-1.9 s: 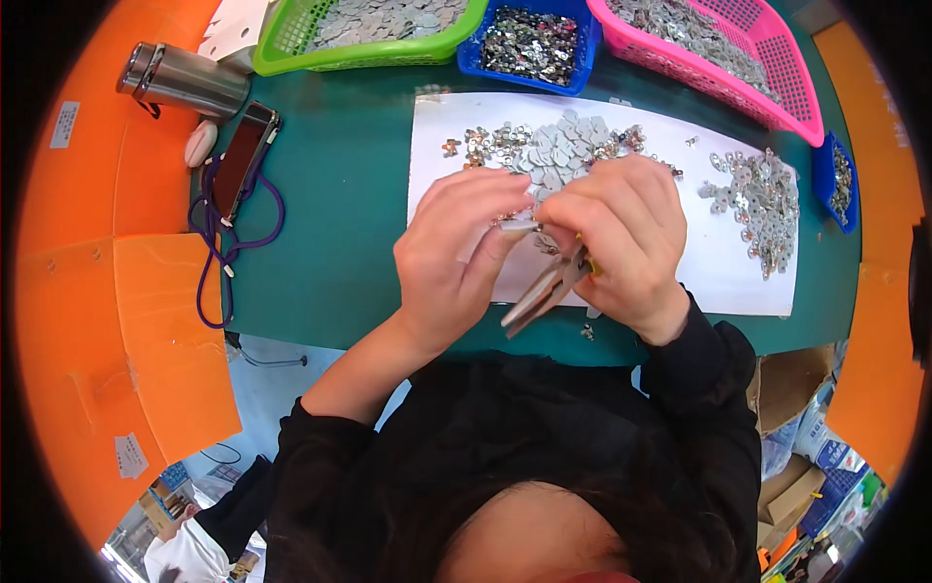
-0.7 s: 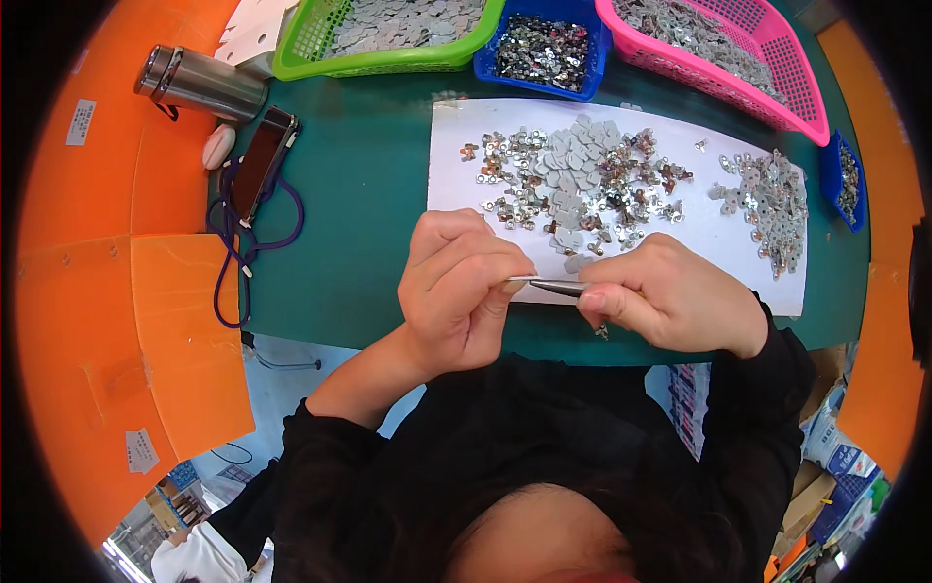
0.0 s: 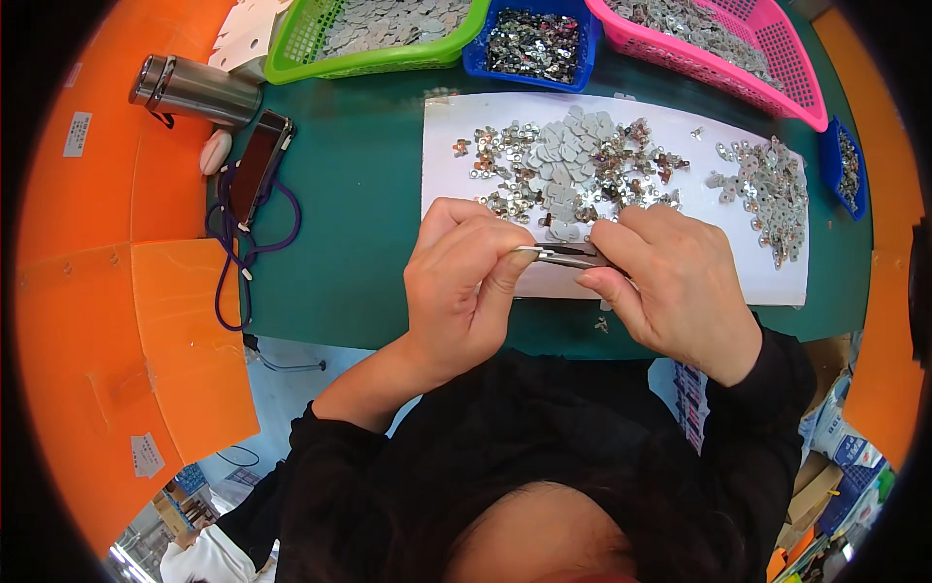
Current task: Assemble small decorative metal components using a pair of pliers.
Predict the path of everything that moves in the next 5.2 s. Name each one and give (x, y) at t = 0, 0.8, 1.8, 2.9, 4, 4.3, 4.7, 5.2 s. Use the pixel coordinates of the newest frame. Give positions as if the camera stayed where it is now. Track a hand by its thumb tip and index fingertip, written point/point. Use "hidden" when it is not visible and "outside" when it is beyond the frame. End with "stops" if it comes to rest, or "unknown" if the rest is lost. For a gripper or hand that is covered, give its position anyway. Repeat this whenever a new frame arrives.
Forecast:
yellow-handled pliers: (591, 258) (586, 262) (590, 256) (681, 270) (664, 321) (637, 295) (636, 303) (647, 310)
flat grey plate: (526, 249) (521, 256) (536, 252) (509, 240) (558, 285) (588, 301) (586, 302) (578, 317)
small shiny metal clip: (601, 324) (601, 324) (601, 324) (601, 324) (620, 298) (585, 288) (586, 296) (581, 322)
left hand: (533, 249)/(526, 249) (534, 258)/(524, 258) (520, 248)/(524, 249) (505, 246)/(505, 240) (550, 295)/(561, 288) (568, 309)/(581, 300) (564, 312)/(575, 301) (563, 309)/(573, 297)
right hand: (588, 277)/(617, 255) (590, 288)/(608, 255) (597, 273)/(621, 239) (682, 267)/(677, 251) (631, 305)/(632, 296) (626, 293)/(612, 279) (629, 297)/(611, 287) (587, 336)/(593, 303)

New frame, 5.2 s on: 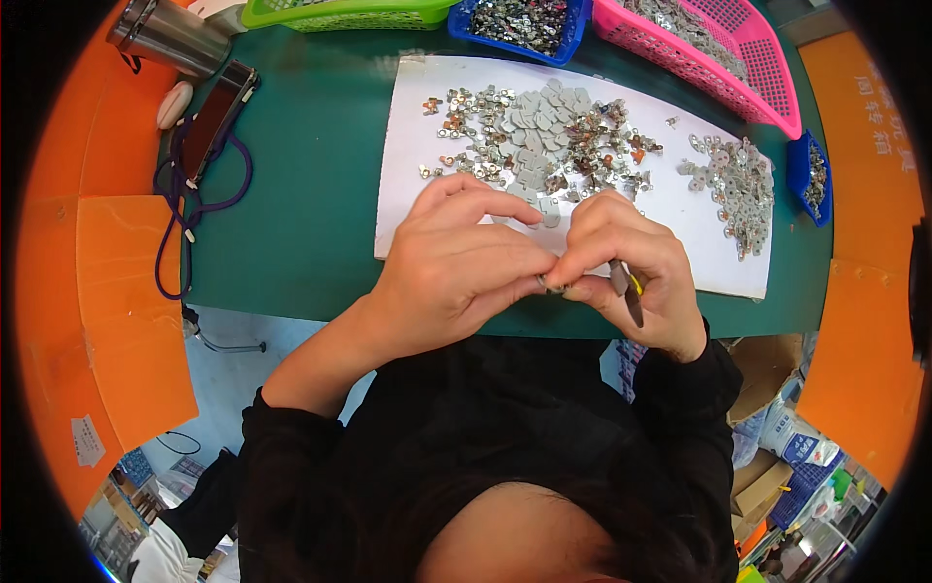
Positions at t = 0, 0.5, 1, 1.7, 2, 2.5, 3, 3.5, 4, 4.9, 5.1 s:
yellow-handled pliers: (623, 278) (610, 253) (606, 256) (595, 262) (575, 260) (589, 284) (581, 289) (556, 276) (583, 275) stops
flat grey plate: (548, 284) (532, 264) (529, 267) (529, 268) (519, 255) (518, 261) (527, 265) (519, 263) (529, 277) stops
small shiny metal clip: (553, 287) (540, 259) (535, 264) (533, 268) (527, 248) (524, 254) (532, 256) (524, 256) hidden hidden hidden
left hand: (529, 278)/(542, 263) (515, 255)/(529, 233) (510, 254)/(523, 237) (519, 258)/(519, 251) (506, 238)/(503, 245) (502, 258)/(499, 254) (507, 261)/(506, 256) (501, 253)/(495, 262) (507, 275)/(506, 276) (494, 272)/(506, 271) (498, 270)/(506, 271)
right hand: (559, 304)/(565, 270) (577, 278)/(618, 225) (568, 286)/(620, 221) (560, 293)/(610, 242) (568, 273)/(594, 256) (581, 251)/(585, 328) (570, 255)/(583, 329) (563, 283)/(584, 305) (588, 287)/(625, 276) (584, 287)/(627, 264) (585, 284)/(626, 261)

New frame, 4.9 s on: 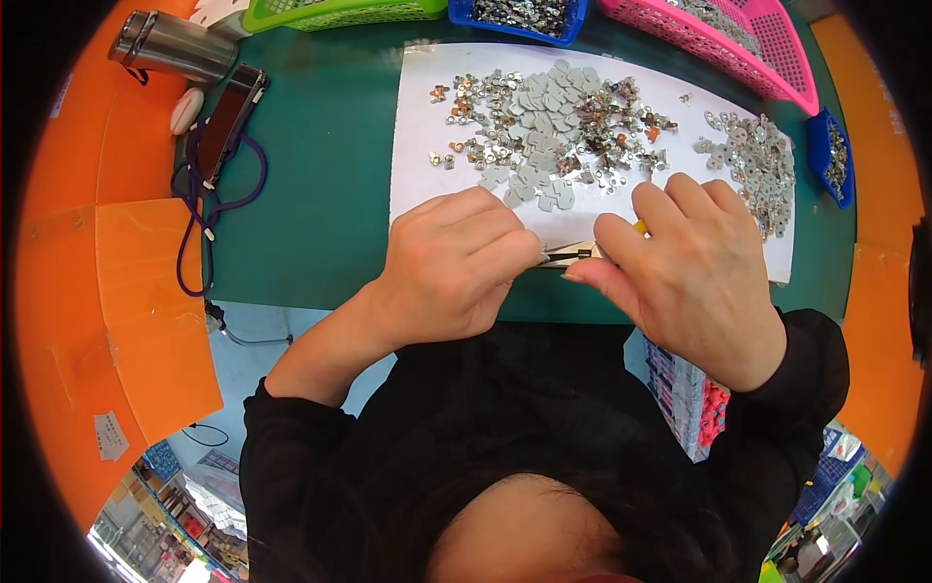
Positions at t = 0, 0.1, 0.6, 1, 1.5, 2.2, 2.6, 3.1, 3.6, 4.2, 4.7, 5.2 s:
yellow-handled pliers: (588, 254) (593, 252) (594, 252) (585, 256) (576, 248) (579, 246) (570, 244) (663, 235) (708, 245) (771, 204) (635, 265) (644, 223)
flat grey plate: (542, 258) (541, 259) (542, 263) (539, 267) (538, 258) (545, 254) (523, 234) (599, 243) (643, 228) hidden hidden hidden
small shiny metal clip: hidden hidden hidden (537, 274) (536, 263) (543, 262) (569, 256) (601, 250) (646, 235) hidden hidden hidden
left hand: (508, 257)/(519, 255) (512, 255)/(519, 255) (516, 255)/(519, 257) (517, 255)/(520, 261) (529, 241)/(523, 249) (534, 239)/(518, 250) (526, 246)/(517, 236) (590, 241)/(588, 190) (627, 225)/(632, 195) (454, 171)/(446, 154) (515, 239)/(514, 227) (448, 256)/(441, 251)
right hand: (600, 269)/(643, 246) (600, 267)/(642, 242) (604, 261)/(638, 243) (596, 262)/(630, 244) (591, 251)/(632, 245) (599, 247)/(627, 243) (588, 249)/(624, 244) (614, 245)/(612, 231) (657, 236)/(658, 226) (756, 189)/(760, 176) (588, 246)/(594, 224) (585, 209)/(593, 196)

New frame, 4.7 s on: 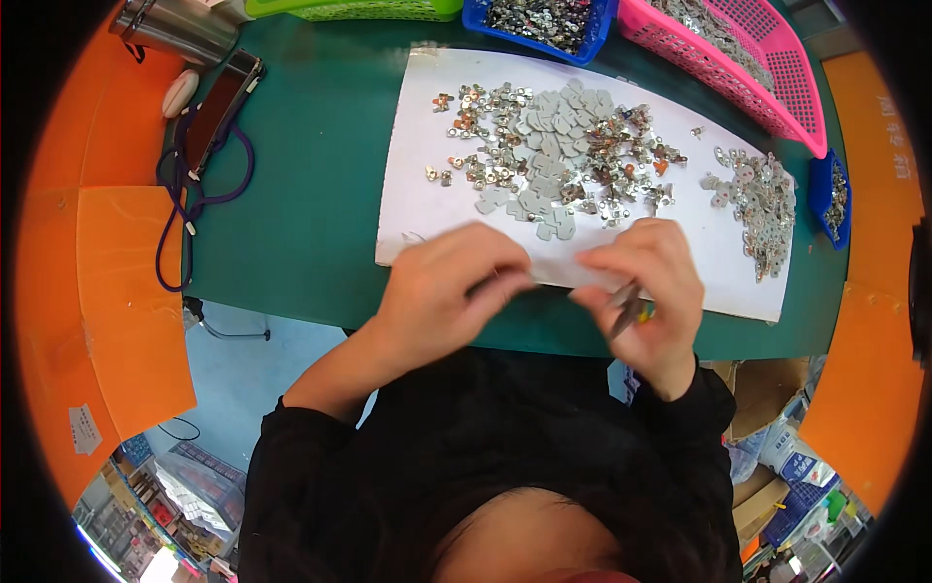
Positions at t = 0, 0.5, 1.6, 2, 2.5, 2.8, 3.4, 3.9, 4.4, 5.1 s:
yellow-handled pliers: (633, 305) (648, 263) (609, 213) (616, 214) (611, 213) (661, 227) (641, 258) (609, 345) (593, 363) (624, 304)
flat grey plate: hidden (450, 286) (511, 239) (522, 238) (530, 232) (560, 263) (528, 247) (553, 296) (547, 302) (541, 293)
left hand: (509, 266)/(510, 254) (439, 283)/(432, 277) (512, 255)/(526, 228) (521, 255)/(528, 224) (530, 240)/(529, 224) (547, 270)/(544, 252) (519, 246)/(507, 238) (533, 287)/(530, 289) (527, 291)/(534, 285) (516, 279)/(541, 265)
right hand: (586, 280)/(595, 259) (586, 241)/(598, 230) (611, 219)/(605, 191) (627, 216)/(611, 188) (621, 221)/(618, 196) (613, 224)/(621, 231) (638, 253)/(631, 234) (579, 297)/(591, 274) (583, 321)/(573, 300) (564, 308)/(597, 268)

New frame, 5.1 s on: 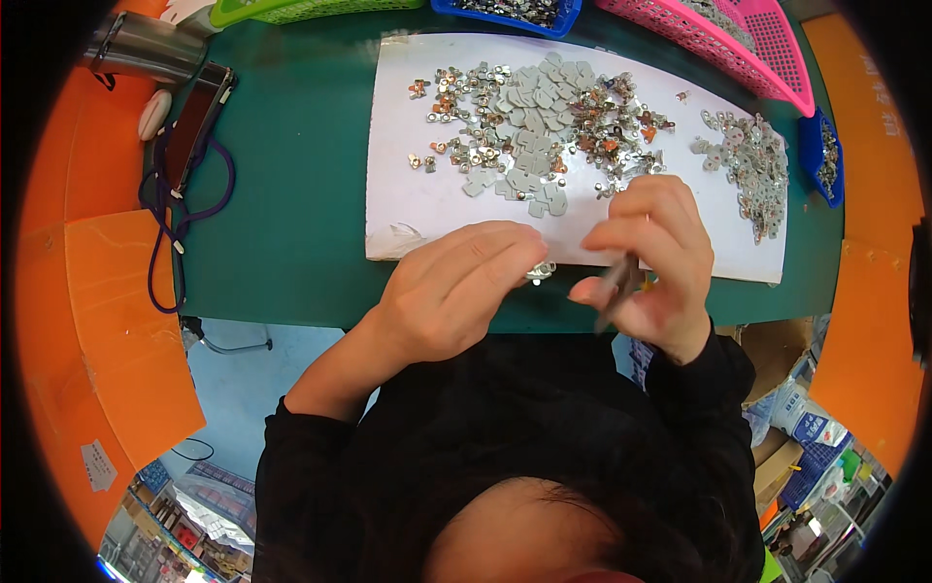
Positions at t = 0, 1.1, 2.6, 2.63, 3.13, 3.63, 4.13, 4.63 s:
yellow-handled pliers: (625, 277) (575, 262) (595, 265) (595, 265) (585, 272) (565, 326) (597, 275) (442, 220)
flat grey plate: (539, 273) (525, 258) (521, 261) (526, 265) (525, 280) (481, 264) (438, 249) (347, 208)
small shiny metal clip: (542, 270) (531, 256) (527, 255) (530, 260) (528, 280) (481, 259) (435, 239) (339, 196)
left hand: (511, 261)/(536, 243) (511, 250)/(520, 245) (505, 248)/(499, 256) (508, 252)/(502, 261) (509, 278)/(504, 285) (515, 348)/(499, 342) (428, 248)/(447, 251) (313, 213)/(350, 208)
right hand: (563, 286)/(594, 242) (537, 289)/(582, 257) (581, 285)/(619, 278) (583, 286)/(621, 274) (587, 304)/(638, 273) (575, 339)/(618, 310) (600, 247)/(584, 219) (485, 206)/(444, 165)

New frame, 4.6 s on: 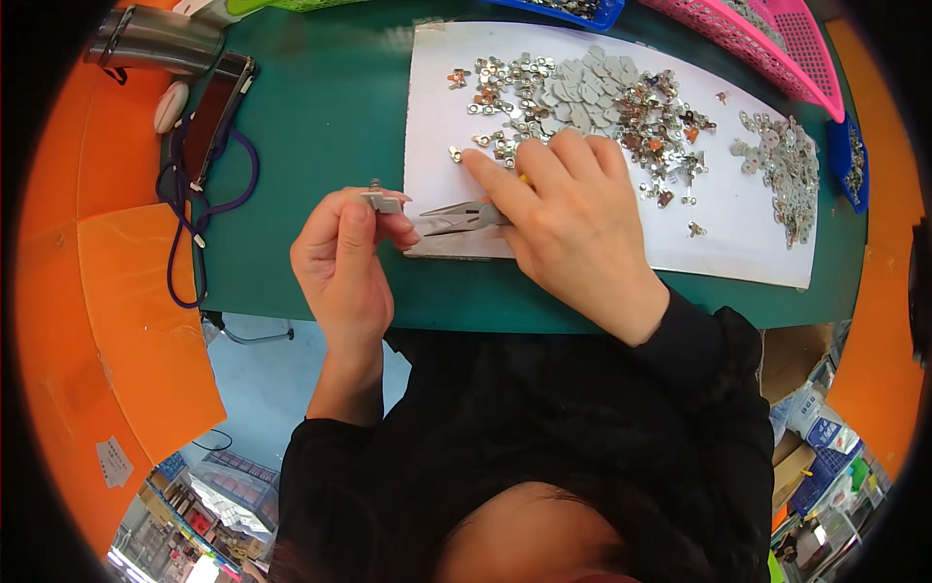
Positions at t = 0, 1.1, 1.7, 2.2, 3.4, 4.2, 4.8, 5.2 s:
yellow-handled pliers: (482, 216) (577, 236) (620, 291) (578, 354) (627, 295) (673, 279) (629, 259) (625, 256)
flat grey plate: (384, 203) (469, 209) (459, 211) (464, 226) (587, 230) (574, 253) (551, 283) (549, 284)
small shiny metal clip: (376, 189) (463, 194) (452, 196) (457, 210) hidden hidden hidden hidden
small shiny metal clip: hidden hidden (544, 280) hidden (598, 228) (592, 245) (568, 278) (567, 276)
left hand: (348, 207)/(387, 202) (442, 205)/(469, 207) (432, 210)/(463, 208) (436, 222)/(467, 223) (565, 206)/(586, 236) (589, 254)/(587, 226) (560, 275)/(555, 244) (565, 279)/(549, 245)
right hand: (525, 201)/(485, 158) (573, 217)/(563, 200) (594, 262)/(591, 244) (576, 328)/(566, 311) (613, 235)/(615, 214) (576, 270)/(592, 239) (649, 241)/(637, 195) (642, 249)/(632, 195)

